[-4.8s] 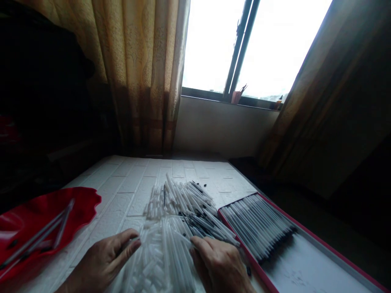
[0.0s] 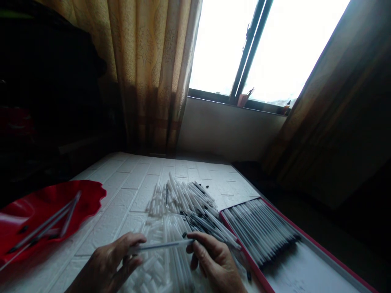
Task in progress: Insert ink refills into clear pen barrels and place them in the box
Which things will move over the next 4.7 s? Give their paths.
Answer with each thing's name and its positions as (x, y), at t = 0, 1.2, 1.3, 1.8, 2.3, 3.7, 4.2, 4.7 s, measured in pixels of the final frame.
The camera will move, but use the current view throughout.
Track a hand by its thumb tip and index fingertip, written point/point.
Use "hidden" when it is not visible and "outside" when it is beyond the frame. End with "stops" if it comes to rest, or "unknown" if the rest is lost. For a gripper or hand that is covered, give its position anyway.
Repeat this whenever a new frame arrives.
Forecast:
clear pen barrel: (160, 246) (162, 249) (162, 251) (160, 242) (163, 247) (163, 248) outside hidden
left hand: (142, 259)/(145, 245) (143, 265)/(149, 249) (143, 264)/(148, 252) (142, 253)/(146, 249) (144, 259)/(148, 251) (140, 260)/(144, 248) unknown
right hand: (194, 242)/(185, 238) (197, 238)/(189, 236) (197, 238)/(190, 238) (207, 227)/(205, 227) (207, 230)/(198, 228) (210, 240)/(204, 234) outside (215, 235)/(204, 227)

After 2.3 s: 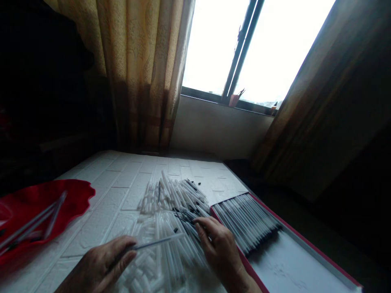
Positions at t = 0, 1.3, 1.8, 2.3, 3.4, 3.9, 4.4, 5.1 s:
clear pen barrel: (154, 243) (154, 244) (150, 292) hidden hidden hidden hidden hidden
right hand: (197, 224)/(189, 223) (201, 233)/(194, 228) outside (204, 228)/(195, 221) (230, 209)/(223, 202) (241, 234)/(235, 233) (238, 237)/(240, 240) (221, 229)/(217, 236)

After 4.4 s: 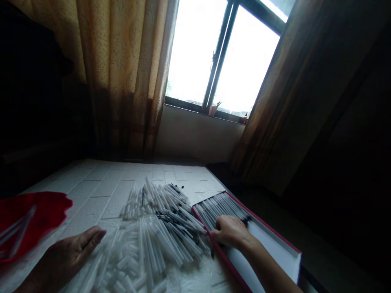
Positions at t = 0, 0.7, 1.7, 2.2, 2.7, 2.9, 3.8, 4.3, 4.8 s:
left hand: (100, 232)/(103, 237) (101, 237)/(100, 237) (116, 253)/(120, 247) (113, 253)/(116, 252) (113, 255)/(116, 252) (113, 255)/(117, 253) (112, 255)/(117, 253) (113, 257)/(117, 254) (112, 258)/(117, 255)
right hand: (215, 231)/(217, 234) (199, 224)/(196, 231) (162, 228)/(160, 248) (161, 237)/(156, 238) (160, 234)/(158, 248) (161, 240)/(157, 240) (162, 239)/(157, 235) (165, 240)/(159, 242) (164, 236)/(162, 250)

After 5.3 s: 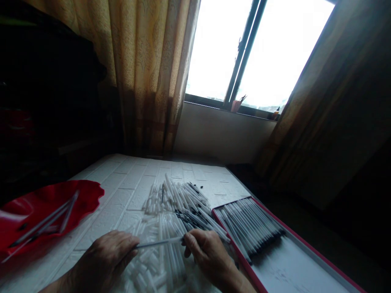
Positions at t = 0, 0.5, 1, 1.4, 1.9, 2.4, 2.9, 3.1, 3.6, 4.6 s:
clear pen barrel: (156, 243) (154, 240) (154, 240) (157, 241) (152, 235) (149, 222) (158, 254) (153, 271) (152, 271) hidden
black ink refill: hidden hidden hidden hidden (167, 232) (199, 223) hidden hidden hidden hidden
left hand: (136, 249)/(140, 248) (135, 249)/(138, 247) (137, 250)/(139, 246) (135, 250)/(139, 247) (135, 243)/(137, 239) (131, 235)/(133, 230) (140, 258)/(144, 254) (144, 268)/(152, 264) (139, 266)/(126, 281) (127, 224)/(123, 231)
right hand: (185, 233)/(183, 256) (198, 223)/(192, 221) (204, 220)/(198, 220) (188, 234)/(180, 234) (195, 225)/(190, 231) (203, 226)/(200, 233) (182, 246)/(176, 234) (156, 283)/(156, 261) (166, 272)/(177, 275) (213, 216)/(205, 210)

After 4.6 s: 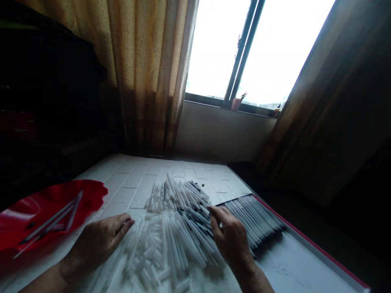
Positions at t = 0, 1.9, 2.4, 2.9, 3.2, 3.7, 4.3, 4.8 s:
clear pen barrel: hidden (161, 215) (163, 228) (161, 234) stops
left hand: (130, 221)/(127, 228) (125, 224)/(130, 210) unknown
right hand: (214, 213)/(206, 207) (188, 215)/(190, 222) (191, 216)/(192, 228) (190, 228)/(189, 230) (190, 225)/(189, 228) (189, 225)/(188, 229) (188, 227)/(188, 231) (187, 228)/(187, 232)

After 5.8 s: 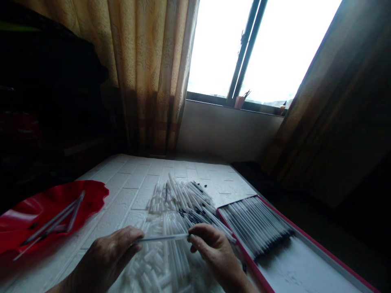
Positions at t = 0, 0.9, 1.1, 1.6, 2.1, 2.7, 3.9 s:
clear pen barrel: (161, 238) (159, 236) (160, 237) (157, 238) (151, 219) (160, 259) hidden
left hand: (139, 247)/(144, 242) (141, 238)/(132, 258) (141, 241)/(133, 260) (138, 240)/(132, 256) (132, 224)/(128, 237) (146, 260)/(150, 256) (139, 234)/(145, 223)
right hand: (189, 236)/(187, 235) (213, 213)/(209, 213) (204, 222)/(198, 224) (200, 227)/(197, 241) (219, 216)/(215, 223) (174, 262)/(170, 244) (203, 229)/(198, 219)

